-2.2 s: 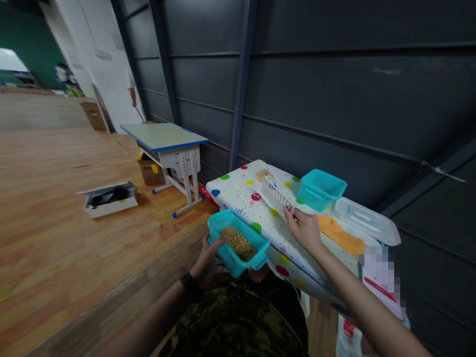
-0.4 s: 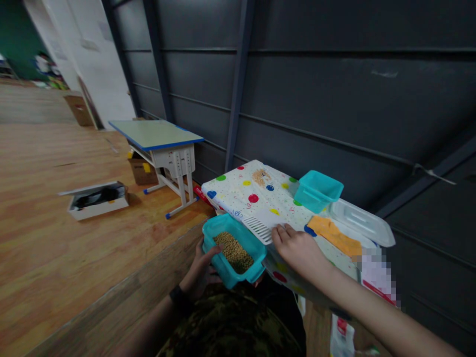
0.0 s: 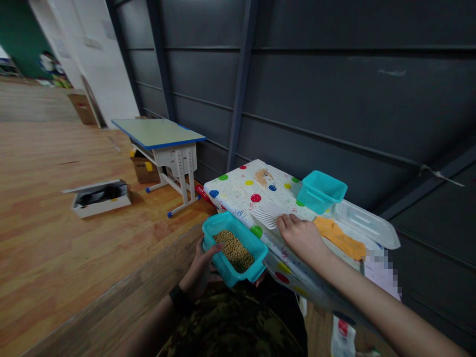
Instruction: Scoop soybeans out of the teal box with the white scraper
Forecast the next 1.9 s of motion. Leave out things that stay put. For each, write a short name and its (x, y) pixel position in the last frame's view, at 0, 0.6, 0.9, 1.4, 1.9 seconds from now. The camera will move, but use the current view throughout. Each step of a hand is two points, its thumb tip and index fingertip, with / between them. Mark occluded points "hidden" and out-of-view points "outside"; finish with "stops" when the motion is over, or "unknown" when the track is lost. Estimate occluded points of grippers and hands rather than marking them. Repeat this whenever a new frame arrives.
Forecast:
white slotted scraper: (268, 215) (250, 199) (248, 197) (270, 173) hidden
left hand: (224, 243)/(212, 235) (224, 243)/(211, 236) (223, 242)/(211, 236) (223, 243)/(210, 237) (218, 243)/(202, 241)
right hand: (288, 226)/(279, 223) (264, 208)/(259, 208) (262, 193)/(257, 194) (282, 178)/(280, 182) unknown

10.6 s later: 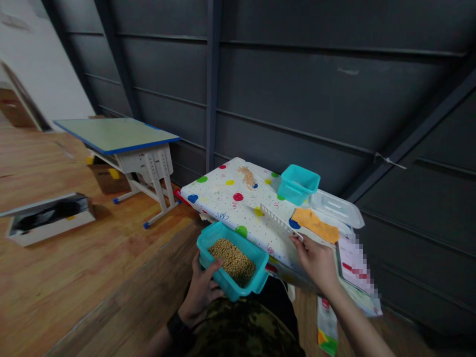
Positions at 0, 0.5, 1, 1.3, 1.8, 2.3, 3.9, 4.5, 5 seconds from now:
teal box with soybeans: (232, 261) (232, 262) (230, 263) (230, 264) (230, 263) (232, 264) (239, 267) (240, 266) (229, 259)
white slotted scraper: (279, 224) (250, 244) (255, 173) (253, 177) (256, 186) (258, 197) (274, 226) (257, 236) (254, 190)
right hand: (296, 236)/(292, 238) (277, 260)/(266, 253) (263, 177)/(262, 182) (264, 184)/(259, 184) (271, 192)/(264, 189) (275, 202)/(267, 198) (292, 237)/(284, 234) (282, 249)/(272, 246) (265, 197)/(260, 198)

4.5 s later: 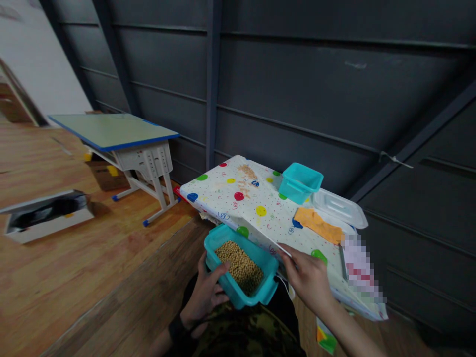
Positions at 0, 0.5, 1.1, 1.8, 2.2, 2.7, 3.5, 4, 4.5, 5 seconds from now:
teal box with soybeans: (241, 267) (230, 260) (231, 260) (231, 259) (231, 258) (231, 258) (230, 258) (233, 258) (233, 258) (229, 256)
white slotted scraper: (259, 237) (255, 189) (252, 200) (250, 202) (247, 216) (252, 215) (248, 217) (258, 217) (260, 220) (259, 214)
left hand: (230, 258)/(213, 251) (220, 252)/(203, 246) (220, 252)/(202, 246) (221, 252)/(203, 245) (220, 252)/(203, 246) (219, 253)/(204, 246) (220, 252)/(204, 244) (221, 253)/(206, 245) (222, 251)/(206, 244) (219, 250)/(202, 242)
right hand: (286, 251)/(274, 247) (267, 196)/(262, 197) (267, 205)/(259, 202) (269, 212)/(259, 205) (273, 228)/(258, 219) (276, 226)/(262, 217) (272, 228)/(259, 221) (278, 225)/(269, 223) (282, 232)/(271, 229) (279, 226)/(270, 224)

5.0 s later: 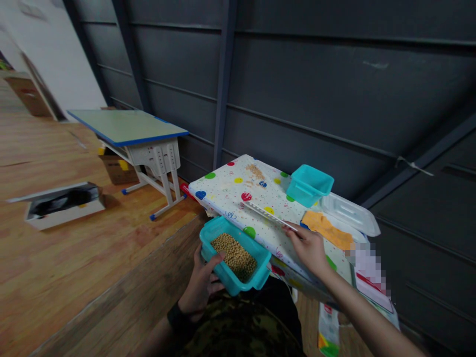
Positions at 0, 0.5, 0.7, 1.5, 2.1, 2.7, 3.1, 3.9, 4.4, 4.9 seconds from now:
white slotted scraper: (266, 215) (261, 223) (265, 221) (266, 202) (264, 209) (263, 211) (264, 207) (266, 206) (264, 207) (261, 216)
right hand: (287, 228)/(278, 226) (281, 233)/(270, 232) (286, 228)/(276, 226) (281, 210)/(276, 212) (281, 218)/(276, 220) (280, 219)/(275, 224) (281, 217)/(278, 224) (282, 214)/(283, 228) (279, 216)/(281, 230) (276, 225)/(276, 237)

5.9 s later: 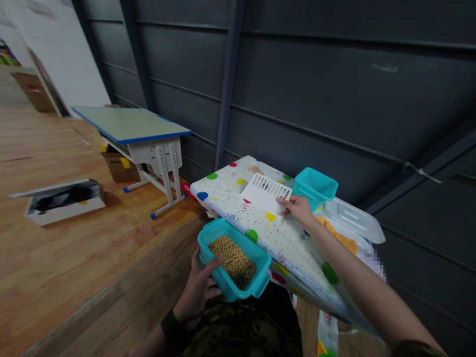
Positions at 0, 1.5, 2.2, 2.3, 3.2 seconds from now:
white slotted scraper: (266, 193) (266, 178) (262, 180) (262, 183) (263, 192)
right hand: (273, 197)/(279, 202) (276, 187)/(275, 196) (274, 188)/(271, 194) (272, 192)/(269, 195) (274, 199)/(270, 203)

